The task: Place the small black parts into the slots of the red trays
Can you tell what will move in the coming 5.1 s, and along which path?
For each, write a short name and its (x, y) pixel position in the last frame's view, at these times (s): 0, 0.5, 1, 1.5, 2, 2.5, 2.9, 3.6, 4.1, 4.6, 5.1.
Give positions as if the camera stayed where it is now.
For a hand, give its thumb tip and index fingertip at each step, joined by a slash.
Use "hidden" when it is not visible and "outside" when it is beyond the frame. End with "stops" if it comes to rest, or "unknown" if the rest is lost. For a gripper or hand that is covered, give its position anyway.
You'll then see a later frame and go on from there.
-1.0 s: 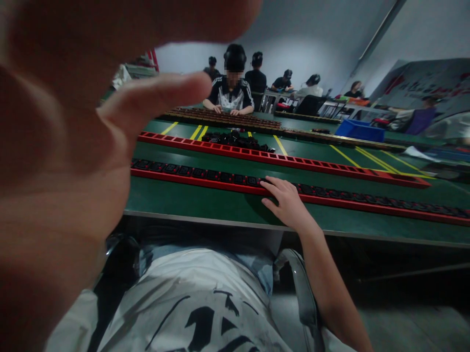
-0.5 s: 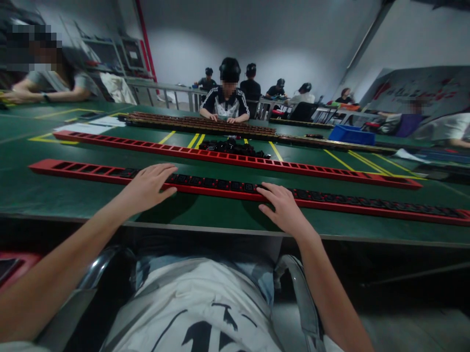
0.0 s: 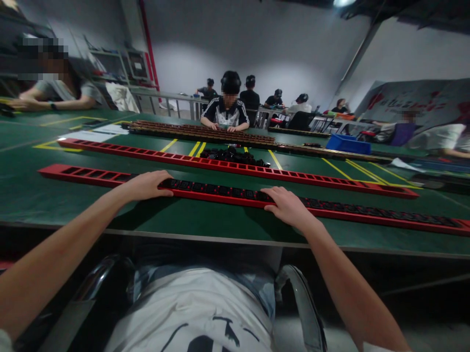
long red slotted tray filled with black parts: (285, 201) (284, 184) (288, 187) (287, 189) stops
left hand: (174, 192)/(174, 181) (188, 178)/(186, 170) (192, 178)/(187, 170) (188, 169)/(181, 173) (182, 165)/(177, 171) (174, 158)/(170, 165) (174, 163)/(170, 170) stops
right hand: (266, 204)/(260, 190) (269, 190)/(263, 177) (270, 184)/(268, 179) (254, 179)/(255, 181) (255, 182)/(253, 183) (241, 178)/(246, 184) (241, 176)/(243, 182) (241, 175)/(242, 183) (237, 176)/(240, 181) stops

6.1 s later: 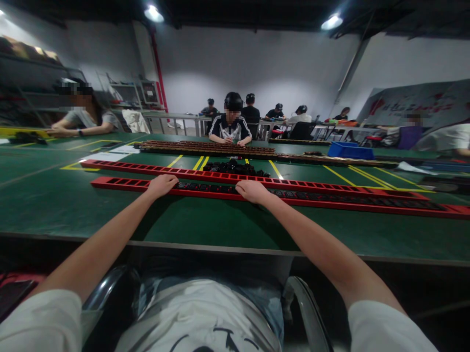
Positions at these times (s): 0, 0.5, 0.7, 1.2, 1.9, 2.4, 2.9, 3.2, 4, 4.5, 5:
left hand: (177, 179)/(178, 184) (177, 179)/(177, 184) (178, 179)/(178, 184) (177, 179)/(177, 184) (186, 181)/(189, 177) (192, 188)/(194, 181) (192, 186)/(194, 183) (192, 186)/(194, 182) (192, 186)/(193, 184) (192, 186)/(193, 184) (201, 194)/(207, 185)
right hand: (235, 188)/(237, 190) (232, 190)/(231, 189) (232, 191)/(228, 185) (226, 197)/(219, 189) (226, 197)/(221, 189) (227, 196)/(221, 189) (227, 196)/(221, 188) (227, 195)/(225, 184) (227, 195)/(227, 194) (227, 195)/(227, 194) (227, 197)/(219, 189)

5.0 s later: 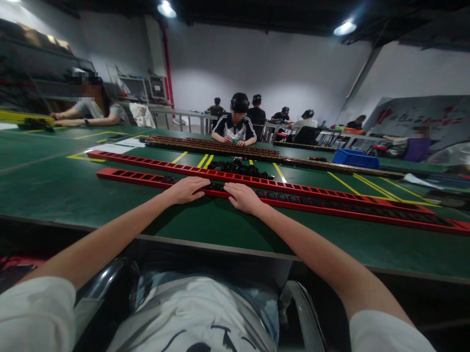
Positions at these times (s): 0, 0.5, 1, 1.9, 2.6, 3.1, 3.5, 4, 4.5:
left hand: (204, 192)/(211, 184) (205, 193)/(210, 183) (226, 195)/(227, 188) (223, 195)/(226, 185) (221, 196)/(228, 186) (221, 197)/(230, 185) (221, 197)/(230, 186) (220, 196)/(227, 185) (220, 195)/(221, 183)

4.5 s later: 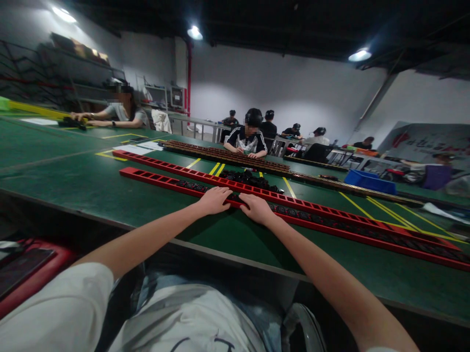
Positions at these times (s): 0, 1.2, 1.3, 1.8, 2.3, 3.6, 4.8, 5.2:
long red slotted tray filled with black parts: (295, 216) (295, 216) (295, 216) (296, 215) (292, 219) (300, 221) (307, 219) (309, 222)
left hand: (230, 204)/(232, 192) (230, 202)/(230, 193) (227, 201)/(229, 192) (203, 198)/(199, 188) (219, 205)/(212, 196) (207, 201)/(198, 193) (212, 198)/(206, 190) (213, 205)/(208, 197)
right hand: (241, 206)/(238, 197) (242, 205)/(238, 196) (241, 205)/(238, 196) (240, 206)/(239, 195) (238, 209)/(241, 198) (219, 205)/(227, 198) (250, 211)/(251, 201) (256, 205)/(257, 208)

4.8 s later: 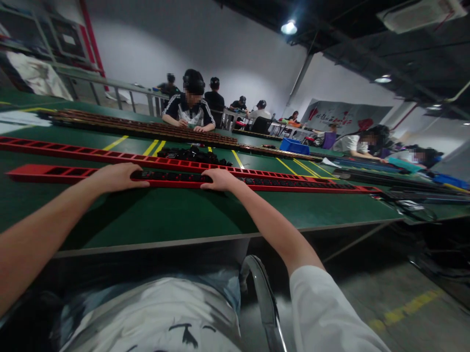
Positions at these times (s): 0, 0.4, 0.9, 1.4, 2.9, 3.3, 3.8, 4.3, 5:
left hand: (152, 183)/(142, 173) (154, 190)/(147, 182) (153, 190)/(149, 182) (153, 190)/(149, 182) (153, 189)/(149, 180) (153, 190)/(149, 181) (153, 190)/(149, 181) (153, 190)/(149, 181) (154, 190)/(157, 172)
right hand: (201, 188)/(201, 177) (206, 180)/(208, 183) (203, 181)/(208, 185) (203, 181)/(206, 185) (191, 190)/(185, 179) (192, 190)/(193, 181) (193, 190)/(192, 180) (192, 190)/(183, 178) (189, 189)/(179, 181)

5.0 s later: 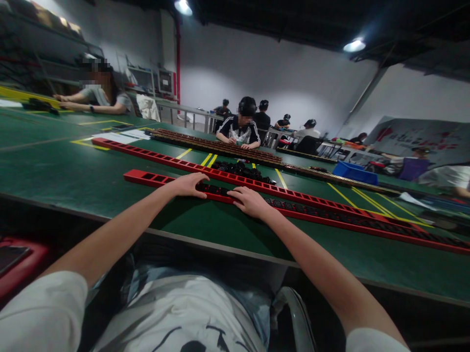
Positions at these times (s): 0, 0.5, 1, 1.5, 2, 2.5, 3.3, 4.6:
left hand: (206, 197)/(209, 182) (214, 199)/(223, 189) (214, 199)/(222, 188) (213, 199)/(221, 186) (214, 193)/(216, 189) (211, 183)/(212, 186) stops

